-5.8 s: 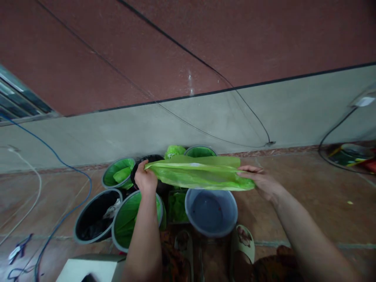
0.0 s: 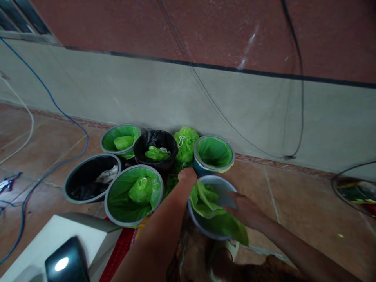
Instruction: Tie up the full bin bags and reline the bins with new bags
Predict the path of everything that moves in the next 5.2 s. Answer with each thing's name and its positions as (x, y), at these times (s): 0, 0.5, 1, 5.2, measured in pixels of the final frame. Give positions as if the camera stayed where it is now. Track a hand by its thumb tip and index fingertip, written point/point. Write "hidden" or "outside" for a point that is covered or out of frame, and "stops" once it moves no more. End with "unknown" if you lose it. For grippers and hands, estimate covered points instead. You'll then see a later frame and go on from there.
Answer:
empty green bin bag: (215, 211) (219, 211) (219, 213) (227, 213)
right hand: (226, 208)/(226, 195) (222, 194)/(227, 203) (227, 196)/(232, 186) (245, 201)/(243, 202)

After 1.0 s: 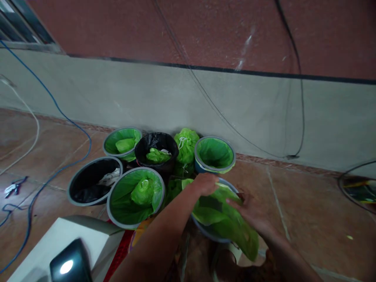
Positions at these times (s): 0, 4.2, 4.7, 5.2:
empty green bin bag: (221, 215) (229, 215) (229, 216) (226, 219)
left hand: (218, 188)/(216, 187) (197, 181)/(198, 181) (197, 182)/(198, 181) (218, 188)/(217, 185)
right hand: (229, 197)/(234, 187) (246, 202)/(245, 203) (242, 189)/(241, 193) (235, 188)/(230, 188)

